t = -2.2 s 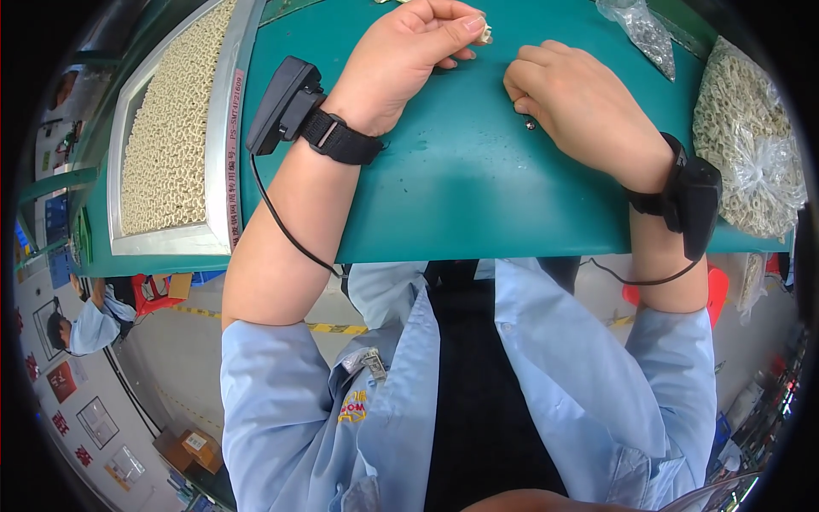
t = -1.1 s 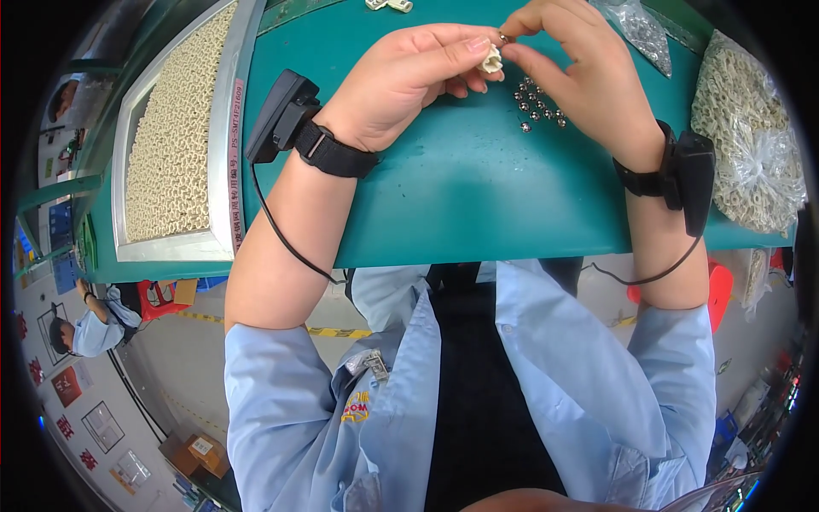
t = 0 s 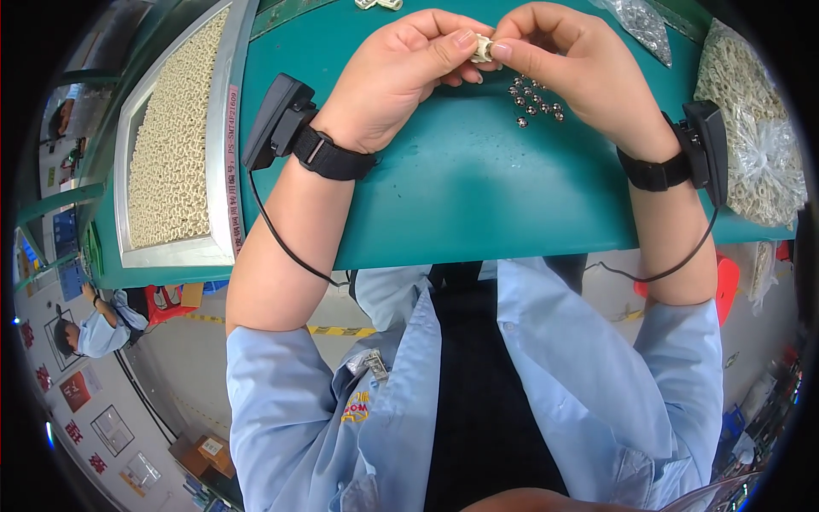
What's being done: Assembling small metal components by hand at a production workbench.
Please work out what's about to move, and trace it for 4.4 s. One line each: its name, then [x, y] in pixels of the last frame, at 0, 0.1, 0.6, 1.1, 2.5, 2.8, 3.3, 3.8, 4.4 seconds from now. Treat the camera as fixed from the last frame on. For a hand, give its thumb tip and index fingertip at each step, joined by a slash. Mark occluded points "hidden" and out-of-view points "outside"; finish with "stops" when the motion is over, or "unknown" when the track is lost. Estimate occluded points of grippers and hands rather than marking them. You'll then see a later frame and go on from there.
cream plastic socket housing: [481, 49] [481, 49] [477, 46] [479, 41] [444, 15] outside hidden hidden hidden
left hand: [468, 36]/[481, 40] [469, 36]/[483, 36] [464, 61]/[483, 44] [468, 41]/[488, 32] [450, 15]/outside outside [125, 121]/[121, 120] [145, 113]/[140, 113] [133, 104]/[132, 103]
right hand: [499, 49]/[501, 55] [498, 49]/[500, 56] [489, 48]/[494, 52] [495, 45]/[499, 50] [509, 20]/[514, 20] [522, 8]/[523, 15] [523, 4]/[522, 11] [534, 11]/[534, 20] [527, 7]/[528, 16]

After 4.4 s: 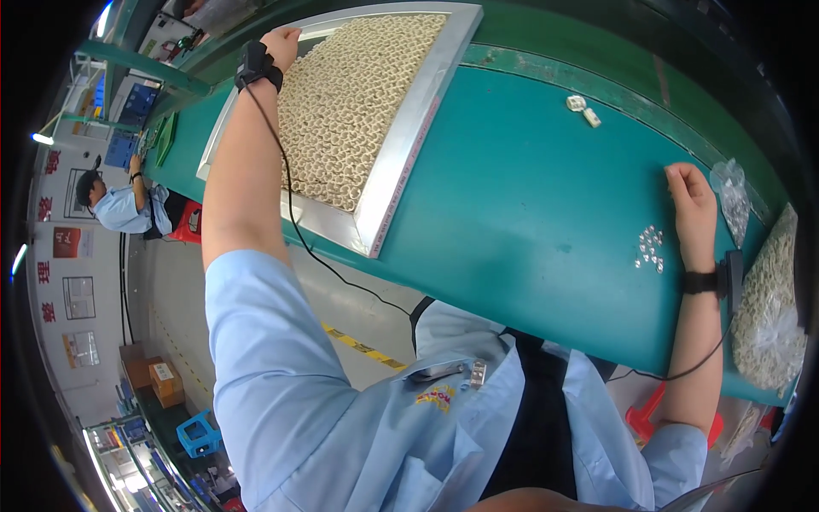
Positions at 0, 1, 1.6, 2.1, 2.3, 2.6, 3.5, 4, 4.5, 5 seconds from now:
cream plastic socket housing: [576, 102] [585, 113] [635, 201] [636, 204] [635, 203] [635, 204] [636, 207] [636, 208] [636, 208] [638, 218]
left hand: [303, 32]/[300, 31] [572, 117]/[572, 100] [626, 209]/[634, 190] stops
right hand: [669, 168]/[665, 174] [653, 167]/[650, 168] [653, 214]/[652, 208] [676, 230]/[681, 225] [696, 235]/[701, 236] [689, 238]/[693, 237] [672, 232]/[677, 230] [666, 226]/[671, 226] stops

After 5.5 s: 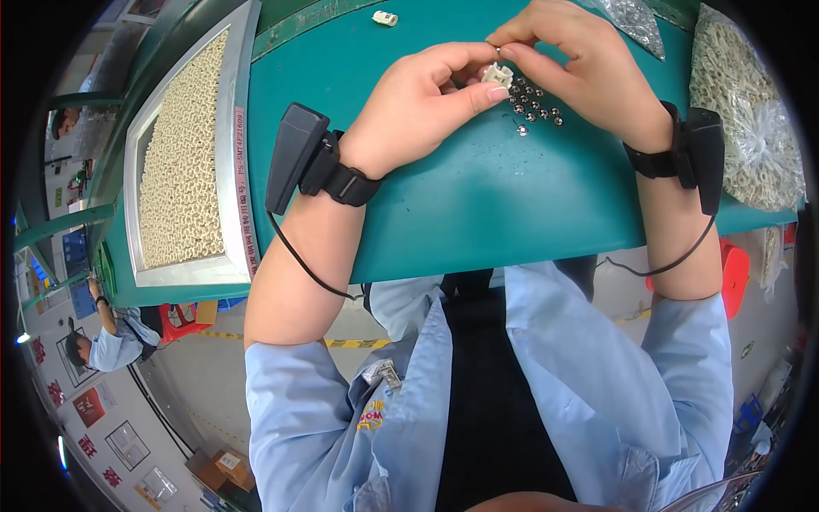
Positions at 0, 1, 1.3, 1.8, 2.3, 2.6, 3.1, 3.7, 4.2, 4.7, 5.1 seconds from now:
cream plastic socket housing: [498, 77] [477, 68] [474, 67] [472, 65] [470, 62] [470, 61] [466, 61] [481, 61] [479, 58] [479, 63] [481, 71]
left hand: [499, 97]/[503, 61] [488, 85]/[482, 61] [487, 83]/[479, 60] [486, 81]/[477, 56] [488, 80]/[475, 58] [488, 77]/[475, 57] [475, 77]/[460, 35] [483, 81]/[473, 38] [480, 79]/[469, 39] [486, 78]/[478, 55] [490, 86]/[482, 62]
right hand: [515, 63]/[504, 44] [500, 62]/[504, 72] [496, 67]/[502, 73] [494, 63]/[501, 68] [497, 66]/[503, 71] [497, 61]/[502, 61] [490, 60]/[484, 48] [499, 56]/[498, 61] [539, 60]/[525, 51] [506, 56]/[490, 47] [505, 63]/[490, 41]

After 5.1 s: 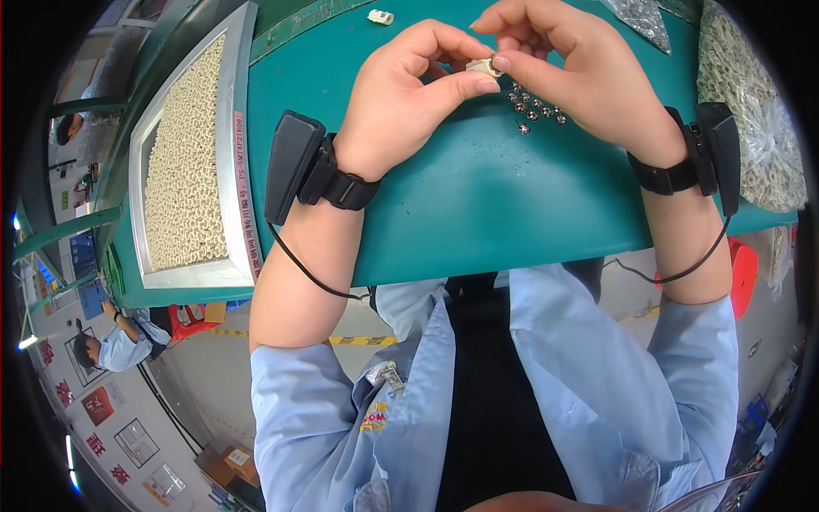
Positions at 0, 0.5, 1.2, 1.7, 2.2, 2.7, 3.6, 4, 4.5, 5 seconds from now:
cream plastic socket housing: [482, 68] [486, 70] [483, 61] [457, 43] [423, 16] [129, 183] hidden hidden hidden hidden
cream plastic socket housing: [380, 17] [380, 17] [380, 17] [380, 17] [380, 17] [380, 17] [380, 17] [380, 17] [380, 17] [404, 24]
left hand: [492, 84]/[483, 58] [494, 87]/[484, 52] [481, 78]/[482, 37] [461, 57]/[466, 20] [423, 26]/[412, 4] [129, 185]/[122, 180] [157, 245]/[155, 245] [149, 254]/[149, 254] [294, 65]/[297, 47] [391, 23]/[386, 4]
right hand: [506, 60]/[490, 36] [507, 67]/[487, 52] [515, 29]/[506, 28] [498, 36]/[501, 41] [512, 28]/[515, 32] [523, 13]/[522, 20] [542, 6]/[538, 12] [533, 7]/[529, 13] [519, 9]/[517, 13] [498, 11]/[498, 17]

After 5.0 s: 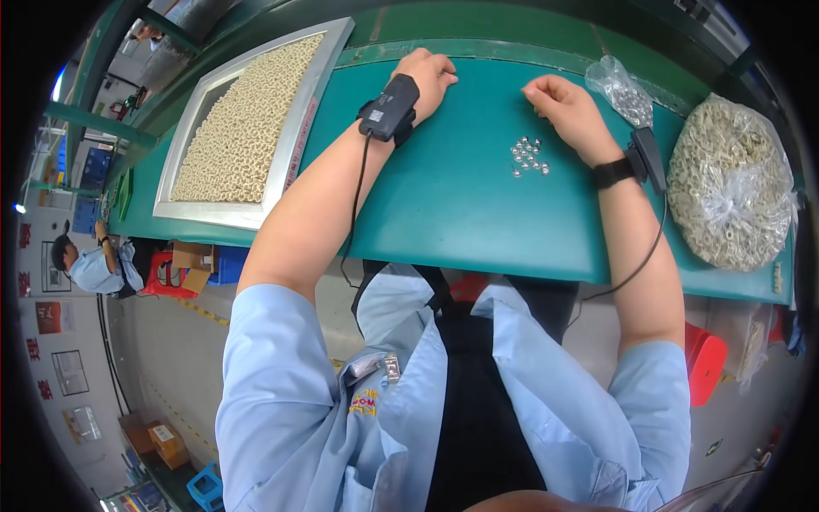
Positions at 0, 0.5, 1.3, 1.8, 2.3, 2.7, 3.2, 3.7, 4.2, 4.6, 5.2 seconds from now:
cream plastic socket housing: [460, 82] [473, 93] [488, 113] [493, 117] [493, 116] [503, 130] [512, 141] [506, 118] [504, 114] [504, 115] [501, 109]
small silver metal contact: hidden hidden hidden hidden hidden [526, 134] [523, 118] [525, 110] [515, 113] [512, 114] [517, 109]
left hand: [449, 79]/[450, 63] [480, 96]/[485, 75] [489, 115]/[497, 96] [492, 119]/[501, 105] [490, 119]/[499, 105] [503, 131]/[513, 119] [510, 141]/[523, 126] [499, 118]/[508, 93] [498, 114]/[506, 87] [494, 108]/[504, 89] [492, 109]/[500, 86]
right hand: [527, 90]/[526, 95] [526, 95]/[526, 97] [545, 154]/[547, 147] [539, 164]/[543, 160] [544, 160]/[544, 154] [536, 136]/[540, 131] [534, 122]/[529, 116] [532, 111]/[529, 113] [521, 116]/[520, 118] stops

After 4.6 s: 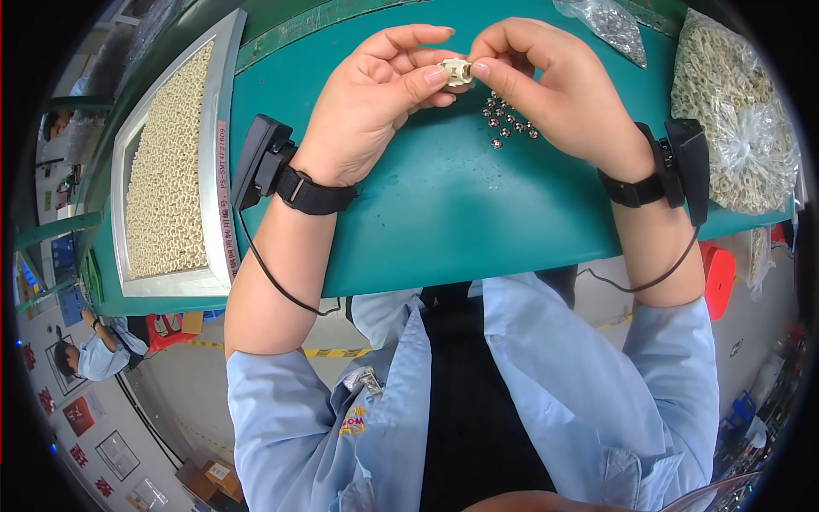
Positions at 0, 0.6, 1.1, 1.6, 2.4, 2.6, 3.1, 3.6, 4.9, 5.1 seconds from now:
cream plastic socket housing: [456, 72] [450, 64] [454, 73] [451, 75] [448, 62] [440, 59] [452, 69] [418, 50] hidden hidden
left hand: [441, 67]/[447, 35] [438, 68]/[441, 33] [451, 85]/[449, 36] [445, 86]/[443, 37] [436, 71]/[425, 29] [421, 67]/[416, 25] [432, 71]/[440, 26] [431, 62]/[428, 36] [125, 252]/[120, 251] [128, 248]/[124, 245]
right hand: [485, 69]/[490, 71] [486, 67]/[485, 71] [476, 72]/[476, 75] [479, 73]/[479, 67] [500, 79]/[484, 58] [486, 86]/[476, 62] [480, 92]/[482, 70] [487, 47]/[490, 42] [519, 11]/[516, 20] [521, 13]/[519, 21]

